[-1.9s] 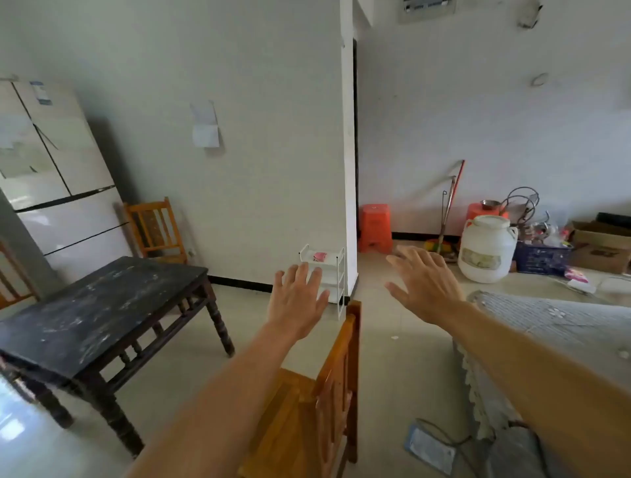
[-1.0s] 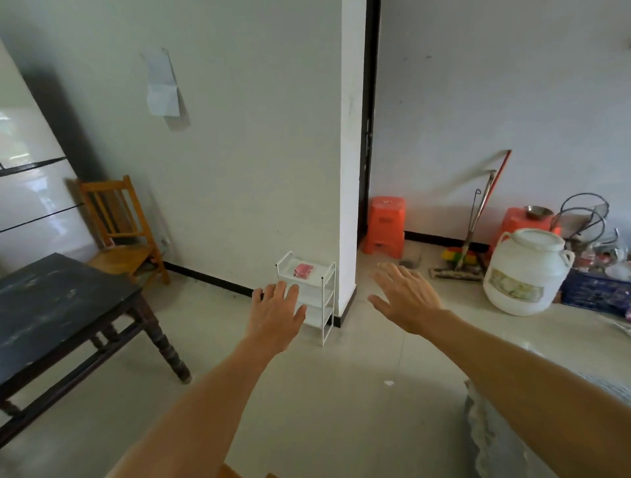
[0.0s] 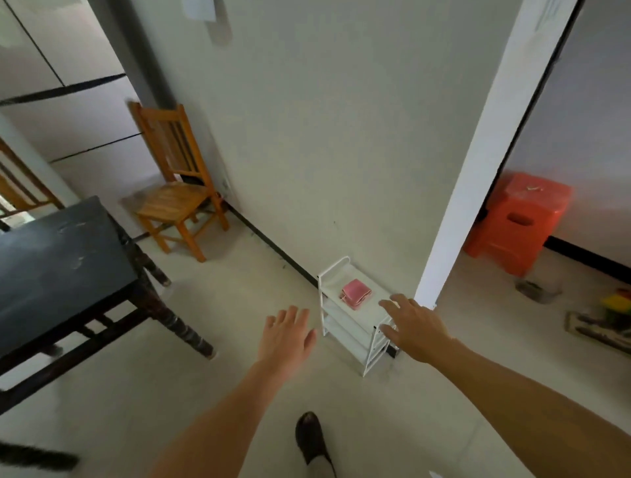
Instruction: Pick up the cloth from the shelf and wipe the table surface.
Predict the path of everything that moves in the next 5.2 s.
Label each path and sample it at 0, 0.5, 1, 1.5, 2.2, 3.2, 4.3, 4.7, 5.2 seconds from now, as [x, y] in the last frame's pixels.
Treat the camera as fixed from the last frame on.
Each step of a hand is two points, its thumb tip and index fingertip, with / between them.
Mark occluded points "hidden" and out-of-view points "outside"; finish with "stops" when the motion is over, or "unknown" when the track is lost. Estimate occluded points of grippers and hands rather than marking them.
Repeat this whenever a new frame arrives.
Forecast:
pink cloth: [355, 293] [355, 293] [351, 289] [352, 292] [311, 222] [96, 235] [98, 281] [50, 287] [58, 260]
left hand: [313, 330]/[305, 318] [315, 258]/[312, 254] [332, 267]/[328, 267] [332, 269]/[328, 276] [265, 234]/[260, 240] [65, 277]/[63, 285] [116, 297]/[116, 309] [108, 301]/[106, 313] [102, 292]/[100, 309]
right hand: [380, 322]/[380, 299] [353, 272]/[359, 263] [341, 292]/[354, 280] [346, 295]/[352, 288] [306, 223]/[308, 224] [100, 236]/[95, 237] [107, 275]/[100, 279] [61, 281]/[53, 288] [68, 255]/[60, 264]

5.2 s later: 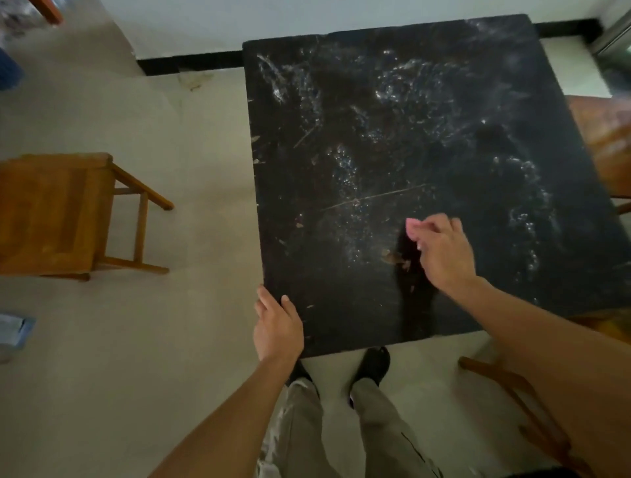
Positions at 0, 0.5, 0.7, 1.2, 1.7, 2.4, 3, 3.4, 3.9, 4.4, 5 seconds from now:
pink cloth: [415, 230] [388, 202] [364, 253] [364, 175] [340, 159] [279, 246] [271, 145] [337, 228] [372, 124] [341, 117] [307, 171]
left hand: [283, 297]/[259, 287] [284, 296]/[260, 289] [285, 296]/[260, 290] [285, 295]/[259, 288] [285, 295]/[260, 288] [284, 292]/[257, 284] [284, 291]/[257, 282] [286, 254]/[262, 236] [297, 224]/[273, 210] stops
right hand: [422, 245]/[407, 231] [404, 218]/[382, 205] [381, 264]/[358, 252] [379, 186]/[361, 178] [353, 168]/[336, 162] [298, 254]/[269, 247] [281, 156]/[271, 154] [359, 253]/[333, 226] [385, 135]/[372, 127] [356, 125]/[344, 122] [314, 180]/[300, 175]

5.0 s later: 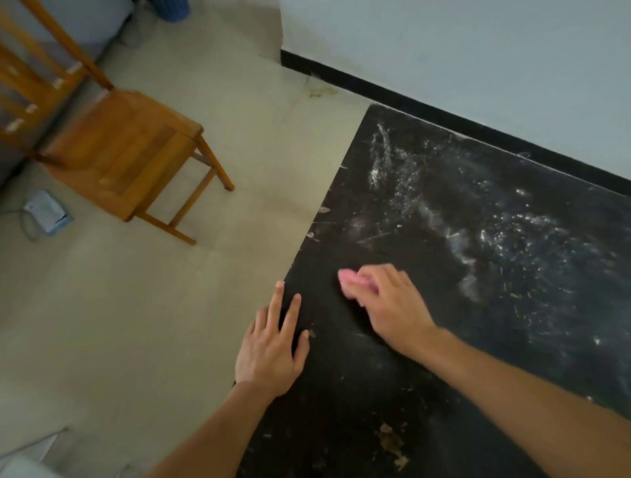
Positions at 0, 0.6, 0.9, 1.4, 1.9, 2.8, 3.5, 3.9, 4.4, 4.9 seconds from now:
pink cloth: [354, 281] [331, 253] [347, 194] [445, 219] outside [496, 393] [397, 434] [499, 303] outside outside
left hand: [306, 331]/[295, 296] [307, 328]/[295, 293] [306, 328]/[293, 294] [305, 326]/[294, 290] [301, 391]/[287, 359] [327, 449]/[315, 408] [325, 448]/[313, 411] [325, 447]/[311, 409] [321, 442]/[309, 407] outside/[413, 470]
right hand: [355, 295]/[344, 281] [327, 268]/[330, 270] [357, 206]/[343, 202] [453, 237]/[441, 225] outside [503, 422]/[485, 389] [405, 452]/[390, 418] [505, 317]/[492, 312] outside outside

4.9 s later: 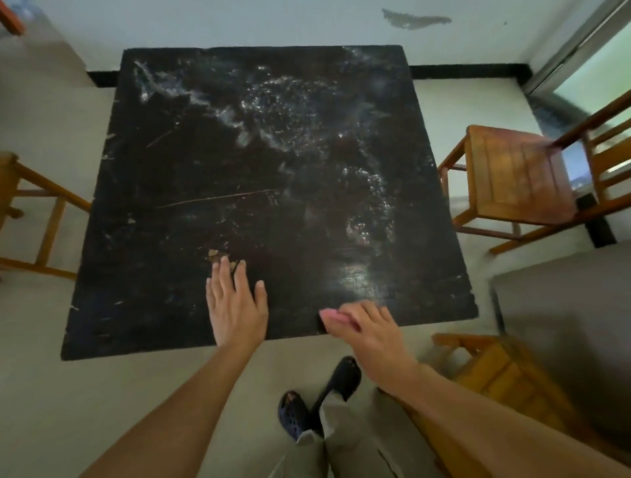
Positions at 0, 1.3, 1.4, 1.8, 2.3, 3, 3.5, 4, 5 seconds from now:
pink cloth: [336, 317] [344, 162] [340, 148] [305, 187] [280, 177] [319, 135] [405, 275] [391, 266] [422, 148]
left hand: [259, 282]/[241, 264] [281, 277]/[257, 264] [280, 278]/[258, 265] [279, 277]/[258, 265] [279, 279]/[259, 266] [275, 282]/[256, 269] [320, 249]/[300, 237] [307, 211]/[290, 196] [269, 180]/[247, 169]
right hand: [360, 340]/[329, 315] [355, 171]/[340, 168] [349, 155]/[340, 156] [317, 194]/[297, 185] [284, 182]/[277, 183] [333, 147]/[321, 143] [423, 294]/[395, 271] [407, 276]/[381, 260] [422, 156]/[425, 147]

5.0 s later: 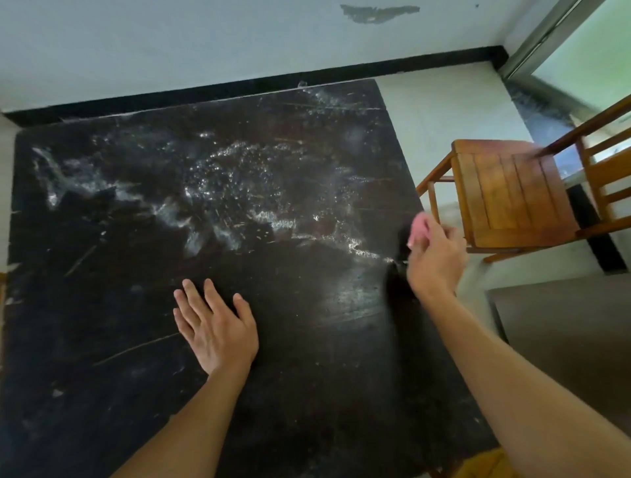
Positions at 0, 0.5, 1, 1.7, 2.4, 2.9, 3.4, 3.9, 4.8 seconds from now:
pink cloth: [419, 230] [376, 217] [398, 200] [402, 159] [303, 195] [302, 144] [280, 147] [272, 164] [190, 286]
left hand: [235, 297]/[204, 284] [235, 298]/[205, 283] [236, 297]/[206, 282] [236, 294]/[205, 282] [236, 293]/[205, 281] [235, 293]/[205, 283] [236, 292]/[206, 282] [238, 295]/[209, 283] [42, 294]/[5, 292]
right hand: [420, 241]/[422, 227] [384, 229]/[379, 214] [400, 207]/[401, 191] [399, 175]/[398, 163] [319, 197]/[299, 190] [329, 151]/[302, 148] [300, 150]/[281, 152] [290, 171]/[273, 176] [221, 292]/[180, 288]

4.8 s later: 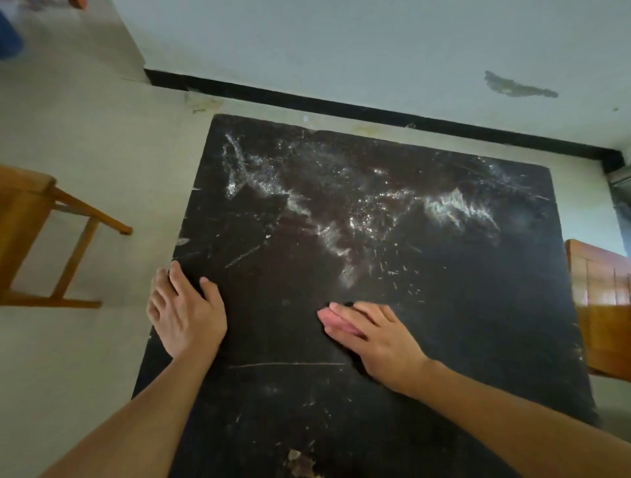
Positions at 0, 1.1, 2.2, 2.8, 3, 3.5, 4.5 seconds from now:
pink cloth: [335, 320] [272, 275] [265, 178] [270, 151] [258, 148] [239, 140] [260, 183]
left hand: [202, 278]/[171, 265] [205, 278]/[172, 263] [204, 275]/[177, 263] [180, 219]/[185, 237] [182, 221]/[188, 241] [188, 220]/[188, 237] [198, 220]/[179, 207]
right hand: [361, 337]/[330, 321] [289, 288]/[267, 275] [274, 191]/[257, 178] [283, 166]/[266, 149] [272, 159]/[254, 151] [254, 151]/[238, 146] [274, 202]/[257, 177]

